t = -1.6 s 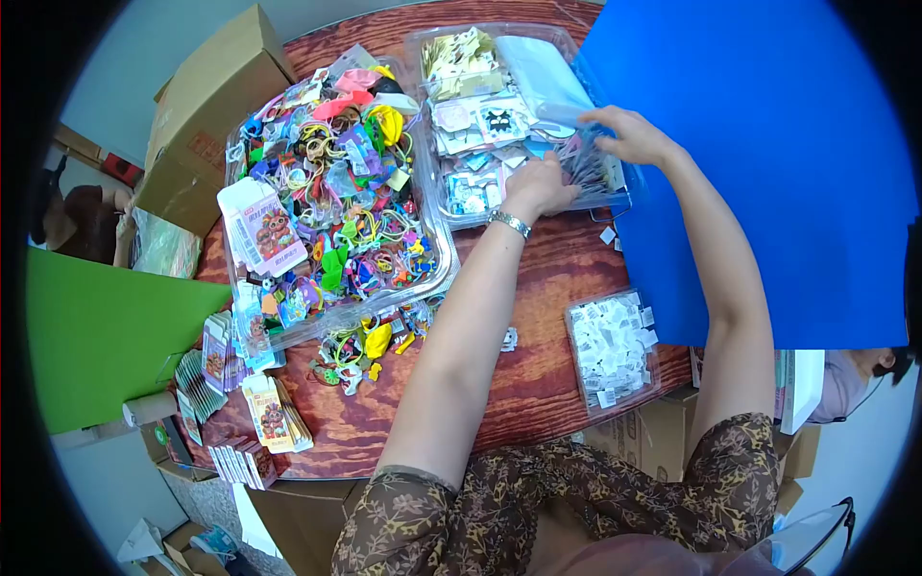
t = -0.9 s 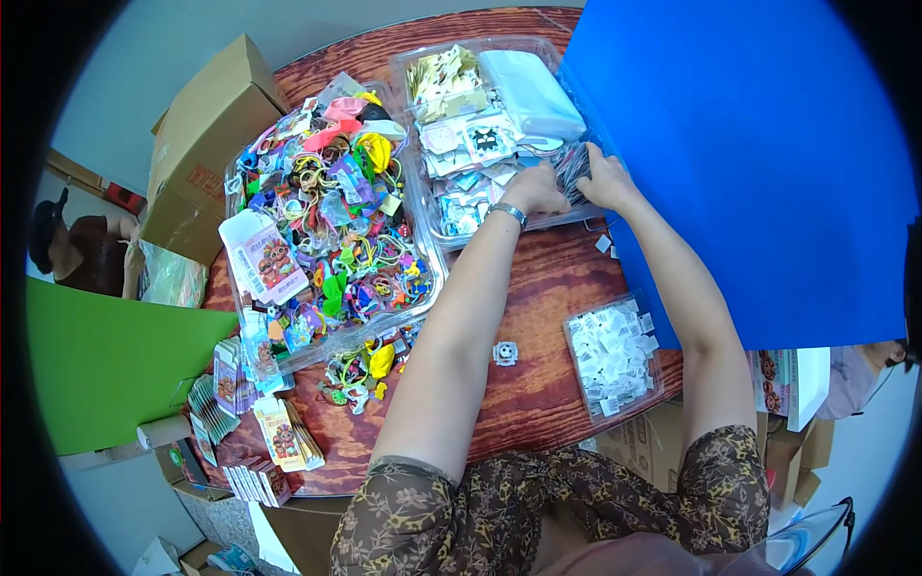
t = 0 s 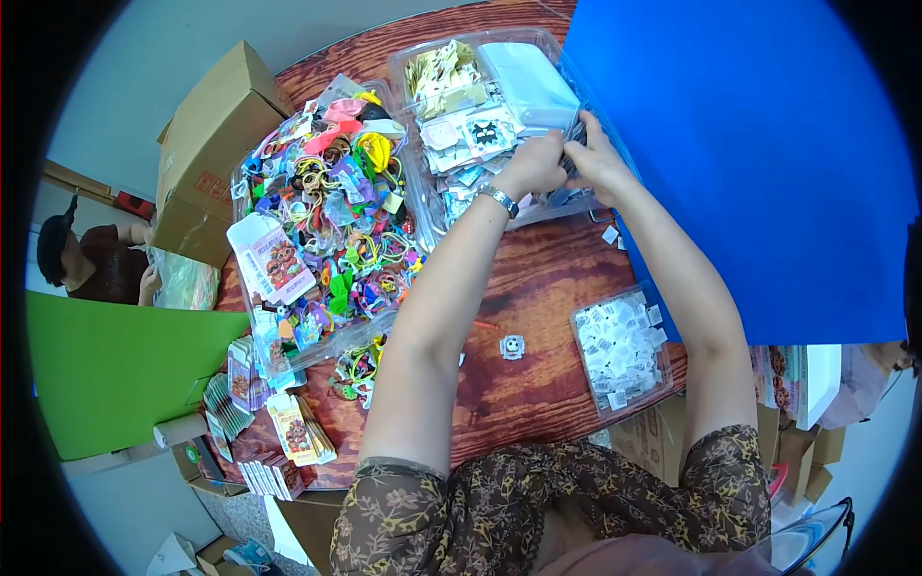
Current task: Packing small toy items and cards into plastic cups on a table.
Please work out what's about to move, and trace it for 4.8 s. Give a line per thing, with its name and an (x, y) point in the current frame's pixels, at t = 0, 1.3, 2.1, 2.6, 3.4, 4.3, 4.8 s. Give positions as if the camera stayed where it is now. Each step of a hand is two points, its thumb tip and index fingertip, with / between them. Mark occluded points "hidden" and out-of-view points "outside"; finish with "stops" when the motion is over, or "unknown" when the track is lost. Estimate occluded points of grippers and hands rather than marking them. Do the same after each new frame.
bunch of pastel card packets: (575, 156) (534, 257) (543, 251) (541, 257) (527, 285) stops
small white panda toy: (511, 347) (511, 347) (511, 347) (511, 347) (490, 341) (439, 364) (439, 364)
left hand: (561, 173)/(554, 152) (531, 291)/(524, 279) (484, 412)/(484, 398) (481, 408)/(478, 394) (482, 411)/(481, 397) (312, 405)/(264, 413) (332, 420)/(277, 420)
right hand: (561, 141)/(580, 112) (536, 287)/(502, 262) (554, 242)/(579, 204) (501, 270)/(515, 233) (498, 341)/(494, 321) (443, 377)/(429, 364) (391, 432)/(369, 405)

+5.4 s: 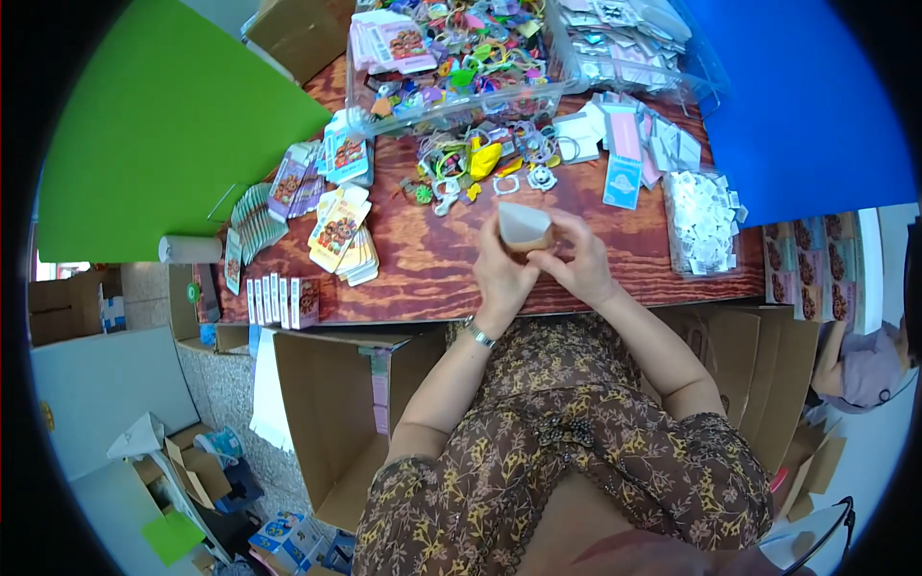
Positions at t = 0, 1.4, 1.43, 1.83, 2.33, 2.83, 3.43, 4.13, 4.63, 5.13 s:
yellow printed paper box: (526, 233) (536, 242) (537, 241) (540, 237) (541, 242) (540, 238) (539, 240) (608, 251) (619, 254) (619, 254)
yellow printed paper box: (339, 230) (339, 230) (339, 230) (339, 230) (339, 230) (339, 230) (339, 230) (339, 230) (350, 210) (342, 210)
left hand: (543, 249)/(498, 214) (553, 253)/(524, 210) (553, 253)/(525, 210) (554, 253)/(530, 212) (560, 255)/(528, 206) (558, 254)/(529, 203) (555, 255)/(530, 205) (444, 215)/(394, 186) (386, 228)/(332, 203) (382, 229)/(326, 211)
right hand: (531, 255)/(550, 209) (559, 243)/(541, 227) (561, 242)/(545, 225) (559, 246)/(552, 225) (573, 237)/(562, 223) (569, 236)/(564, 227) (565, 246)/(563, 230) (633, 213)/(631, 203) (544, 225)/(532, 197) (505, 249)/(491, 221)

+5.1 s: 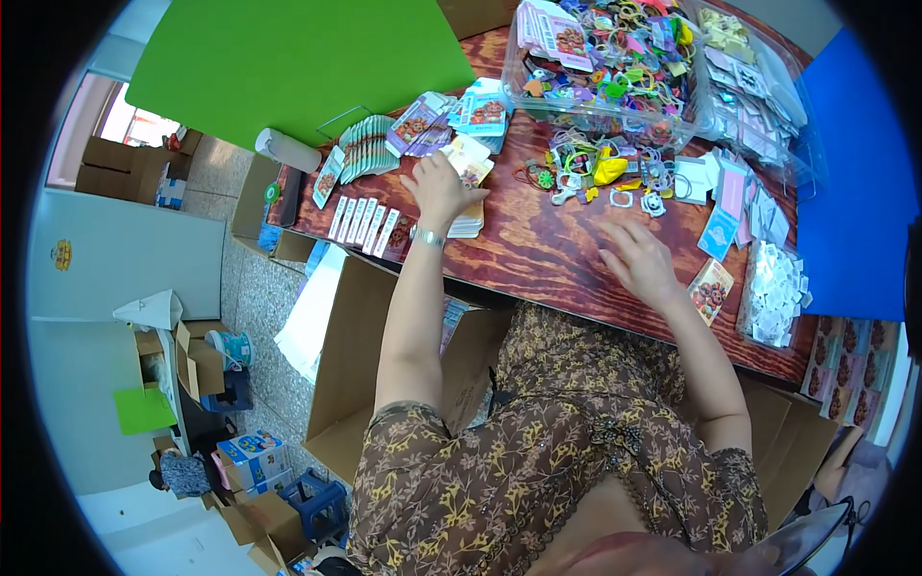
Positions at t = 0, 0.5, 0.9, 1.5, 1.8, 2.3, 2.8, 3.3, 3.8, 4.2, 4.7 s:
yellow printed paper box: (464, 164) (606, 230) (619, 247) (611, 250) (617, 252) (612, 256) (617, 255) (620, 249) stops
left hand: (490, 197)/(443, 162) (615, 256)/(585, 200) (631, 276)/(606, 222) (622, 271)/(603, 237) (625, 274)/(606, 235) (626, 277)/(599, 222) (629, 273)/(613, 226) stops
right hand: (605, 253)/(601, 223) (606, 247)/(607, 228) (623, 269)/(622, 253) (629, 262)/(628, 238) (639, 239)/(632, 233) (633, 259)/(619, 242) (641, 258)/(635, 241) (644, 253)/(642, 240) (649, 247)/(645, 242) (647, 251)/(645, 241) (642, 265)/(640, 250)

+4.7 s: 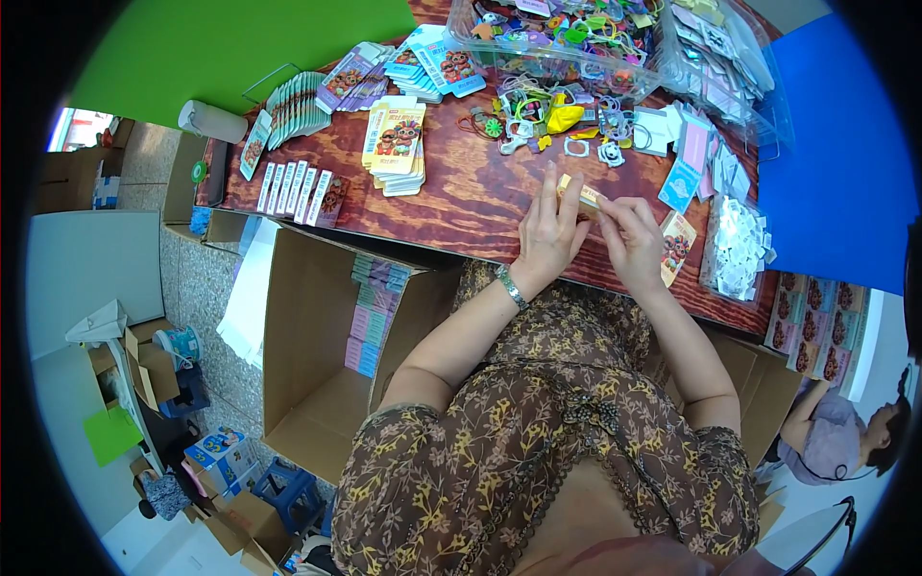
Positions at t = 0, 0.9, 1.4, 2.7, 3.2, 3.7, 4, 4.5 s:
yellow printed paper box: (585, 199) (586, 209) (586, 207) (586, 222) (583, 215) (578, 214) (574, 225) (578, 240)
left hand: (583, 220)/(576, 174) (582, 232)/(583, 183) (579, 233)/(582, 183) (585, 238)/(578, 178) (581, 232)/(578, 189) (580, 234)/(570, 185) (584, 231)/(561, 172) (592, 248)/(575, 183)
right hand: (603, 218)/(601, 202) (602, 220)/(596, 207) (596, 229)/(596, 211) (599, 229)/(591, 214) (591, 231)/(589, 211) (588, 228)/(586, 203) (594, 223)/(587, 203) (600, 238)/(593, 221)

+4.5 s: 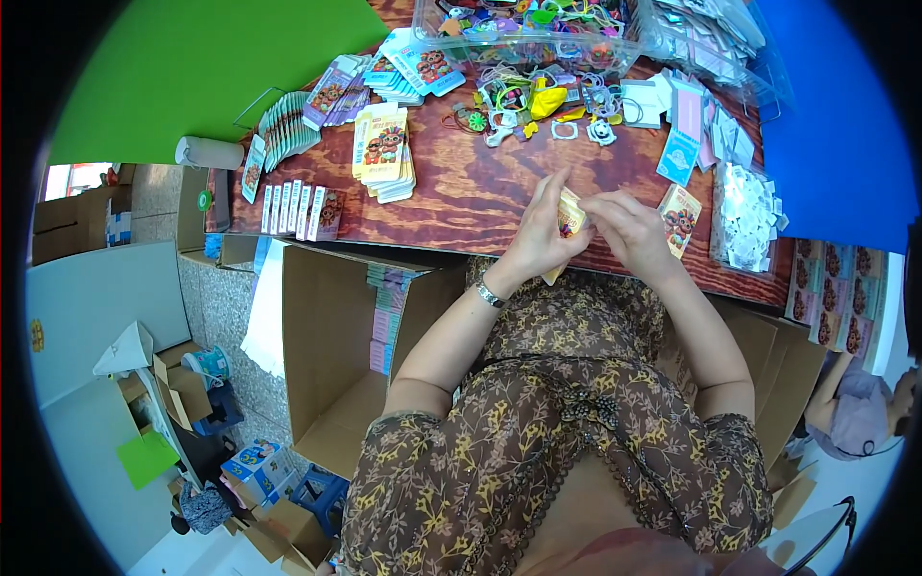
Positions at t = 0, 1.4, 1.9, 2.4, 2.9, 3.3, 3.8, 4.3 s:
yellow printed paper box: (568, 225) (648, 193) stops
yellow printed paper box: (382, 144) (385, 122) (549, 178) (567, 195) (560, 199) (557, 199) (565, 191) (567, 192)
left hand: (589, 231)/(564, 166) (413, 136)/(366, 118) (565, 201)/(534, 159) (576, 218)/(558, 178) (580, 216)/(549, 166) (575, 213)/(555, 161) stops
right hand: (596, 220)/(585, 203) (579, 175)/(573, 140) (562, 193)/(569, 167) (595, 178)/(587, 176) (576, 195)/(569, 178) (576, 199)/(565, 183) (588, 198)/(586, 186) (587, 204)/(584, 189)

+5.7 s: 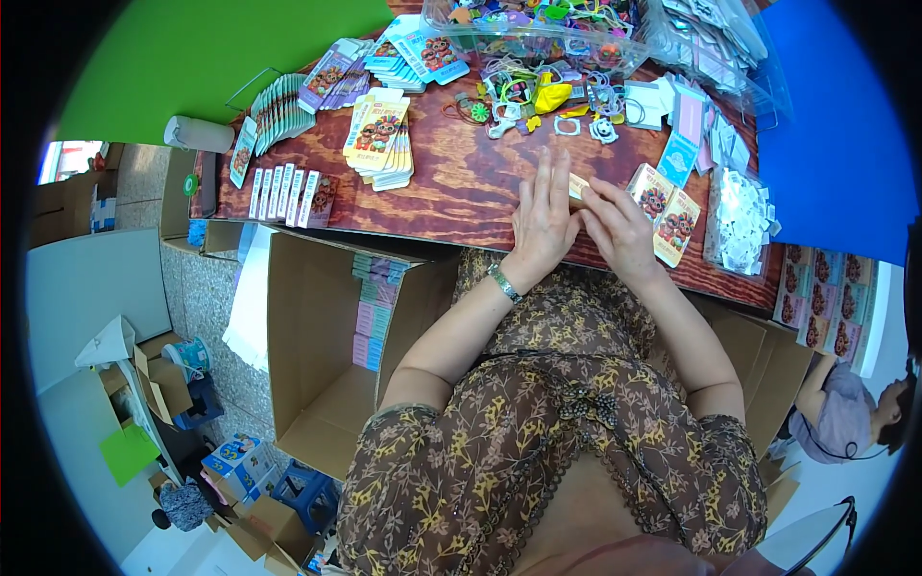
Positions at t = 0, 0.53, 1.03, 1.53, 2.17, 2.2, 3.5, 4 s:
yellow printed paper box: (578, 190) (573, 217) (578, 229) (567, 200) (563, 194) (564, 194) (618, 175) (618, 175)
yellow printed paper box: (376, 130) (376, 130) (376, 130) (376, 130) (376, 130) (376, 130) (489, 140) (557, 199)
left hand: (577, 215)/(565, 154) (575, 217)/(573, 173) (593, 239)/(562, 170) (584, 223)/(552, 162) (579, 223)/(531, 153) (581, 223)/(534, 153) (508, 160)/(460, 115) (568, 218)/(544, 180)
right hand: (588, 210)/(589, 193) (586, 203)/(583, 186) (581, 200)/(581, 190) (583, 206)/(578, 191) (584, 216)/(574, 196) (585, 214)/(575, 195) (538, 181)/(540, 141) (587, 194)/(579, 185)

